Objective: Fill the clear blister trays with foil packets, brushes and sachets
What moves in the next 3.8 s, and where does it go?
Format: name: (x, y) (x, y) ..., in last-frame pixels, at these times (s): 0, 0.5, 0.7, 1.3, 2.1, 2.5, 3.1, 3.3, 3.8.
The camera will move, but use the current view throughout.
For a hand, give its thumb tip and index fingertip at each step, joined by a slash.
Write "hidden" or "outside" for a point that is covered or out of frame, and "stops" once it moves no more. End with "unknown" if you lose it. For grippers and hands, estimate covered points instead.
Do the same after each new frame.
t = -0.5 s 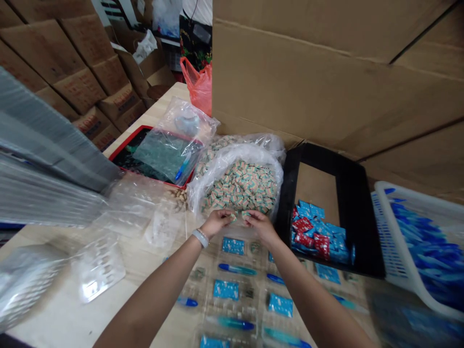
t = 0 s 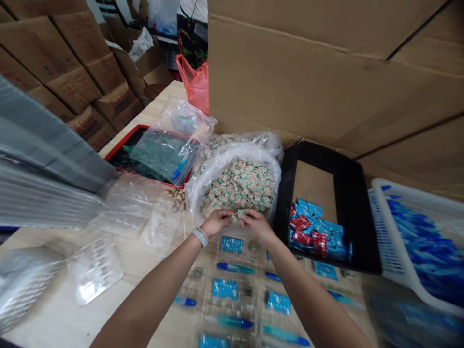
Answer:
small stack of beige-green sachets: (233, 217) (223, 219) (223, 219) (225, 220) (252, 244) (271, 259) (321, 316) (320, 317) (322, 320)
small stack of beige-green sachets: (241, 215) (247, 221) (247, 222) (241, 224) (277, 270) (306, 308) (369, 325) (359, 313) (353, 318)
left hand: (232, 218)/(236, 216) (223, 222)/(229, 220) (222, 223)/(229, 219) (224, 224)/(230, 220) (235, 219)/(236, 215) (277, 265)/(271, 255) (321, 323)/(323, 319) (320, 323)/(323, 319) (320, 337)/(322, 319)
right hand: (243, 214)/(242, 212) (249, 224)/(242, 221) (249, 224)/(244, 223) (242, 225)/(235, 221) (243, 218)/(240, 217) (330, 327)/(325, 327) outside (387, 347)/(373, 338) outside/(379, 339)

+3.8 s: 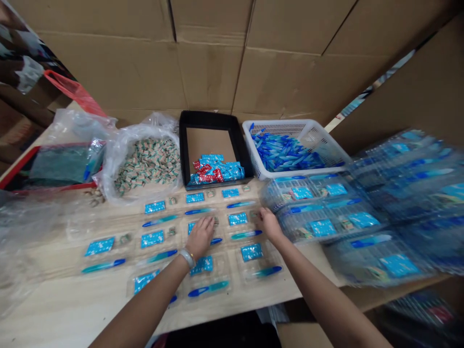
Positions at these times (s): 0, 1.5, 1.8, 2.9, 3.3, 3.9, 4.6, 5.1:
small stack of beige-green sachets: (215, 221) hidden hidden hidden hidden hidden (189, 214) hidden
left hand: (214, 231)/(217, 221) (131, 154)/(144, 154) unknown
right hand: (260, 217)/(257, 217) (132, 155)/(132, 153) (103, 159)/(108, 161) (140, 190)/(138, 190) (135, 190)/(134, 193) (136, 193)/(134, 194) (140, 196)/(134, 196) (135, 194)/(130, 197)

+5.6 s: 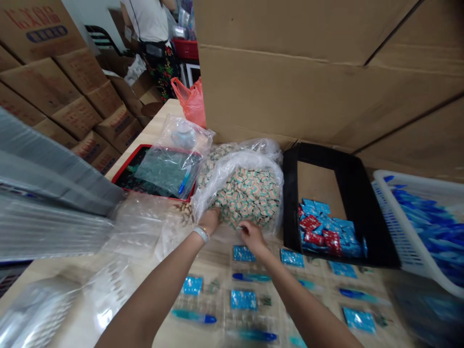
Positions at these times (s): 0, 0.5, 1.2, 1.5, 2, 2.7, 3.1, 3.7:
small bunch of beige-green sachets: (240, 228) (237, 227) (232, 228) (236, 229) (245, 229) (229, 223) (232, 229) (233, 228)
left hand: (220, 221)/(221, 215) (223, 225)/(224, 220) (226, 231)/(231, 228) (230, 236)/(235, 238) (228, 231)/(233, 230) (226, 229)/(229, 219) (228, 233)/(231, 224) (227, 232)/(232, 228)

